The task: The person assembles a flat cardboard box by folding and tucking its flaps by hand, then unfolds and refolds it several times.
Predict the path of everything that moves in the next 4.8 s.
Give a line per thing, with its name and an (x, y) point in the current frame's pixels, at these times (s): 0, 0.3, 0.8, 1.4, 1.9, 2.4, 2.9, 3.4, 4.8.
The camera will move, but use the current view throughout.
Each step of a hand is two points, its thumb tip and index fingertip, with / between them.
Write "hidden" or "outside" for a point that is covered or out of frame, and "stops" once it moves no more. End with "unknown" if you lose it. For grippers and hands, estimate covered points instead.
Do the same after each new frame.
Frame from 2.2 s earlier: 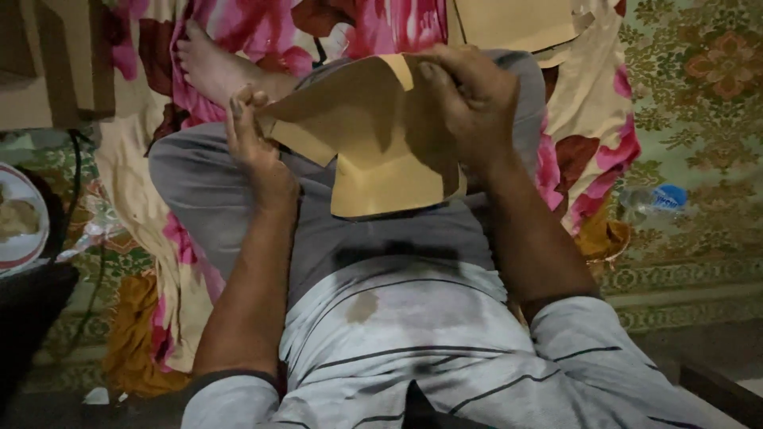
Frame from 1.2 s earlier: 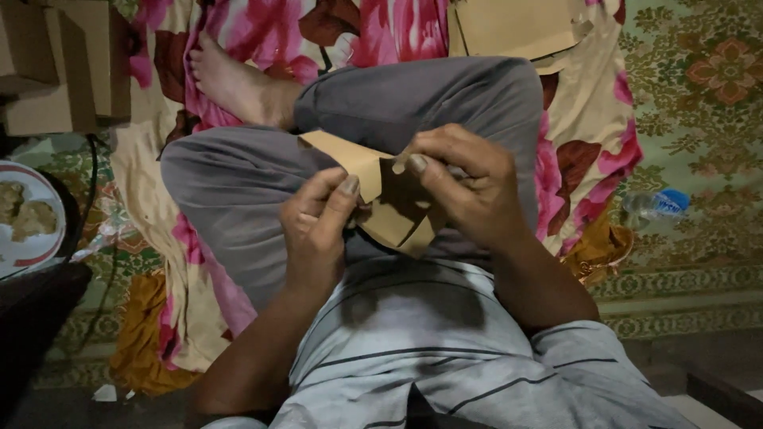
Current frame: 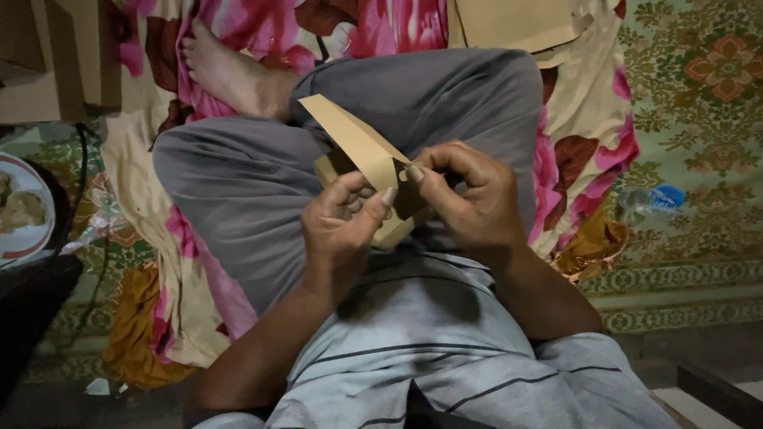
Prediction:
left hand: (391, 192)/(381, 181) (391, 190)/(382, 183) (385, 192)/(386, 188) (386, 199)/(388, 202) (365, 186)/(370, 189) (374, 190)/(373, 187) (373, 192)/(373, 184) (366, 191)/(370, 186) (379, 187)/(381, 189)
right hand: (417, 170)/(412, 171) (406, 175)/(405, 178) (399, 180)/(403, 180) (390, 188)/(393, 161) (386, 183)/(387, 166) (386, 186)/(387, 163) (381, 190)/(380, 166) (386, 182)/(384, 162) (419, 194)/(420, 189)

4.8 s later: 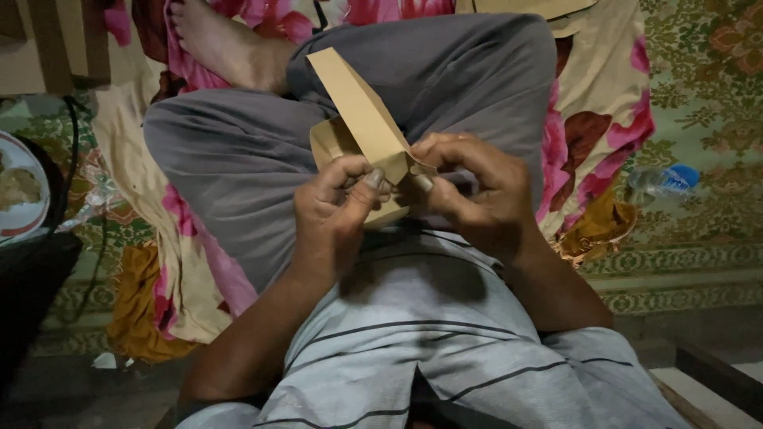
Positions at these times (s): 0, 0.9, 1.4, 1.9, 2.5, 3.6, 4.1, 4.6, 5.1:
brown cardboard box: (361, 133) (347, 136) (343, 129) (343, 126) (342, 127) (343, 127) (348, 120) stops
left hand: (377, 170)/(380, 172) (381, 178)/(383, 179) (388, 176)/(392, 176) (389, 176)/(394, 174) (391, 177)/(396, 175) (389, 178)/(393, 176) (388, 176)/(395, 177) (392, 179)/(401, 170) (389, 181)/(392, 154)
right hand: (420, 178)/(421, 173) (411, 174)/(415, 176) (416, 170)/(420, 168) (418, 182)/(425, 181) (418, 174)/(427, 180) (412, 167)/(420, 164) (409, 171)/(417, 170) stops

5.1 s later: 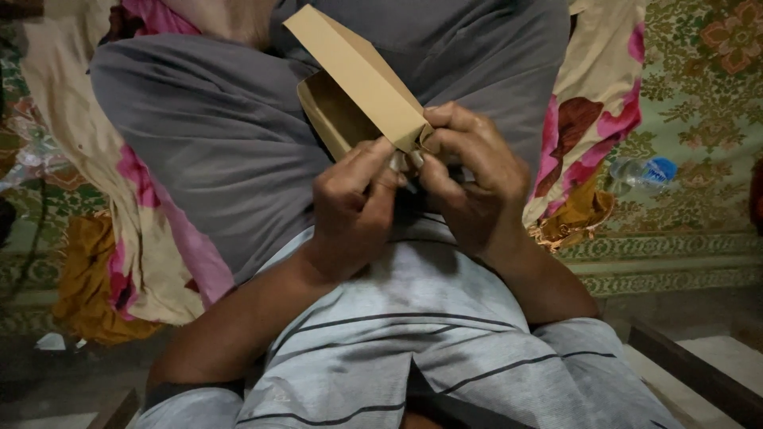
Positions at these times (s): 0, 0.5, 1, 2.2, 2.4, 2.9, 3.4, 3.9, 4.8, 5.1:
brown cardboard box: (360, 91) (358, 93) (358, 93) (360, 90) (364, 89) (373, 96) (374, 90) (409, 96) (396, 99) (386, 104)
left hand: (400, 160)/(406, 131) (399, 158)/(412, 159) (404, 160)/(410, 170) (383, 161)/(396, 180) (399, 159)/(406, 175) (411, 184)/(408, 193) (433, 198)/(428, 188) (332, 107)/(315, 65) (363, 114)/(318, 71) (345, 96)/(312, 75)
right hand: (420, 150)/(425, 149) (415, 149)/(425, 150) (419, 150)/(426, 150) (415, 157)/(420, 158) (415, 163)/(421, 163) (413, 166)/(436, 117) (427, 143)/(439, 103) (484, 145)/(498, 115) (448, 174)/(464, 139) (394, 202)/(409, 156)

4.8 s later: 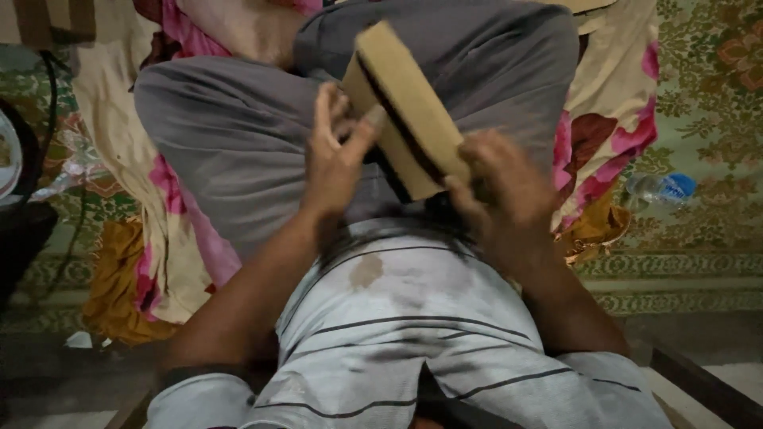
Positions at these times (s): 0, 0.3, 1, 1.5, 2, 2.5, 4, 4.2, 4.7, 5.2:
brown cardboard box: (403, 110) (394, 115) (400, 126) (401, 142) (404, 132) (390, 94) (439, 173) (432, 180) (439, 186) (468, 170)
left hand: (372, 124)/(331, 84) (356, 108)/(326, 88) (346, 112)/(337, 91) (346, 119)/(342, 93) (326, 112)/(348, 96) (302, 109)/(334, 105) (371, 190)/(351, 152) (372, 190)/(357, 156) (384, 206)/(375, 161) (387, 187)/(384, 163)
right hand: (453, 180)/(467, 147) (399, 207)/(414, 163) (381, 56)/(385, 23) (347, 68)/(339, 56) (366, 33)/(363, 36) outside/(456, 21) (490, 240)/(500, 224) (488, 264)/(475, 245) (476, 271)/(473, 256) (500, 206)/(540, 179)

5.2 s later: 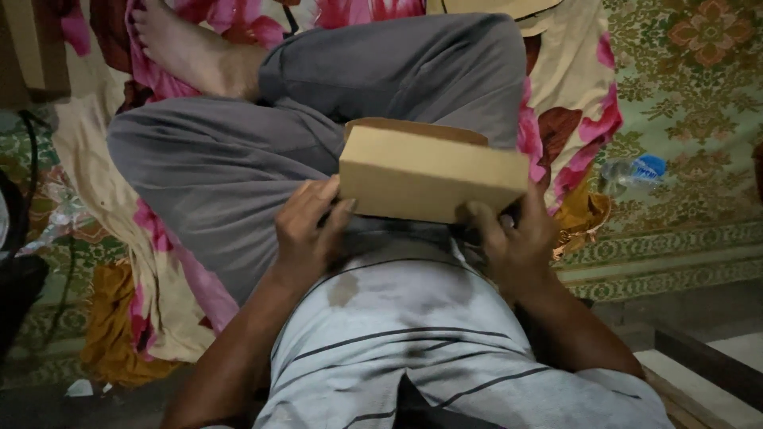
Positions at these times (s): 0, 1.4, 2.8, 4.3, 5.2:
brown cardboard box: (429, 173) (414, 183) (418, 178) (392, 181) (414, 178)
left hand: (352, 199)/(346, 175) (378, 175)/(356, 135) (369, 155)/(343, 127) (357, 156)/(353, 132) (368, 153)/(364, 124)
right hand: (468, 204)/(503, 172) (466, 176)/(486, 149) (477, 159)/(488, 146) (402, 162)/(415, 154) (481, 142)/(482, 124)

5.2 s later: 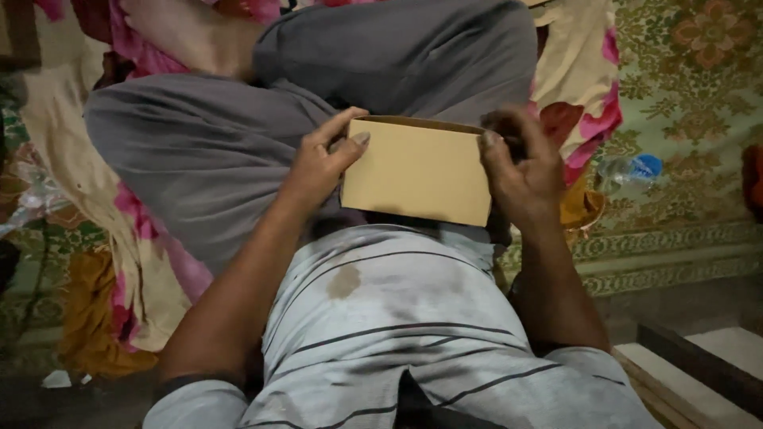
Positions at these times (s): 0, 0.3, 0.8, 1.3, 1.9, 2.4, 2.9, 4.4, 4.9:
brown cardboard box: (416, 170) (403, 174) (399, 186) (377, 201) (126, 26) hidden hidden outside outside
left hand: (368, 144)/(365, 113) (365, 139)/(367, 117) (362, 163)/(354, 126) (361, 177)/(350, 135) (74, 70)/(79, 60) outside outside outside (105, 59)/(109, 57)
right hand: (487, 136)/(488, 117) (463, 142)/(459, 133) (461, 160)/(461, 143) (469, 154)/(460, 145) (495, 122)/(490, 105) (444, 136)/(436, 124) (429, 145)/(424, 133) (413, 145)/(413, 131) (413, 142)/(416, 128)

